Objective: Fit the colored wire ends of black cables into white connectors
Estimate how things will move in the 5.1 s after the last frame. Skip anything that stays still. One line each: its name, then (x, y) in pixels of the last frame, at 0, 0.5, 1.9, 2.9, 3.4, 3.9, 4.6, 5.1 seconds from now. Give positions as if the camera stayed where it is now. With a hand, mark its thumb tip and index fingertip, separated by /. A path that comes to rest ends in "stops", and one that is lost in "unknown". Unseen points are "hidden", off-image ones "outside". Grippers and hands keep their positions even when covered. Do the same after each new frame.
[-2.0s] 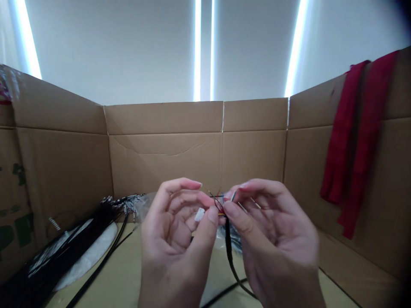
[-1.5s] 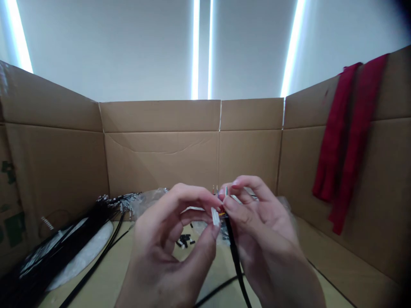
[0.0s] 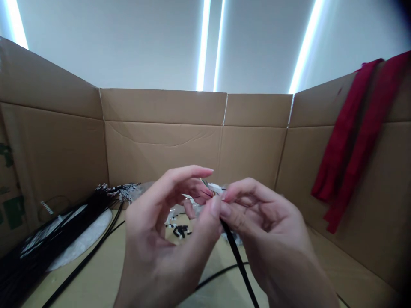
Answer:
black cable with colored wires and white connector: (236, 253) (206, 201) (213, 262) (201, 241) (198, 235) (219, 249) (213, 262) (210, 260)
left hand: (217, 192)/(216, 177) (199, 185)/(198, 187) (203, 181)/(201, 191) unknown
right hand: (216, 201)/(227, 199) (211, 213)/(204, 206) (212, 217)/(214, 220) unknown

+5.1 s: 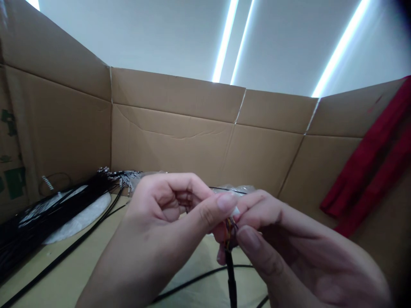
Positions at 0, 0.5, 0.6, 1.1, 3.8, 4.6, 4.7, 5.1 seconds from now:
black cable with colored wires and white connector: (231, 278) (237, 284) (238, 285) (233, 282) (219, 276) (254, 256) (259, 260) (258, 259)
left hand: (243, 198)/(226, 218) (248, 205)/(231, 231) (246, 207)/(229, 232) (235, 208)/(213, 227) (229, 184)/(230, 175) (242, 195)/(258, 172) (243, 198)/(263, 177) (239, 196)/(258, 198)
right hand: (235, 224)/(241, 246) (241, 224)/(243, 247) (235, 221)/(238, 246) (221, 220)/(226, 248) (239, 183)/(252, 172) (254, 183)/(244, 184) (257, 183)/(247, 186) (262, 181)/(256, 184)

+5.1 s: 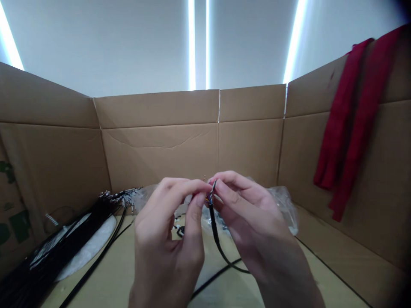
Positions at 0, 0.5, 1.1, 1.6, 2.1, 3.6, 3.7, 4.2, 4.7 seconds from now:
black cable with colored wires and white connector: (217, 241) (217, 241) (224, 247) (221, 243) (221, 242) (232, 253) stops
left hand: (204, 194)/(215, 192) (202, 198)/(214, 180) (208, 201)/(217, 191) (204, 193)/(213, 184) (204, 195)/(205, 169) (217, 201)/(218, 206) (216, 199)/(218, 204) (218, 197)/(217, 174) (217, 196)/(220, 183)
right hand: (215, 179)/(212, 182) (209, 185)/(213, 176) (213, 183)/(230, 191) (211, 184)/(223, 183) (212, 183)/(228, 184) (213, 186)/(238, 198) (213, 185)/(235, 196) (209, 181)/(212, 170) (209, 180)/(211, 174)

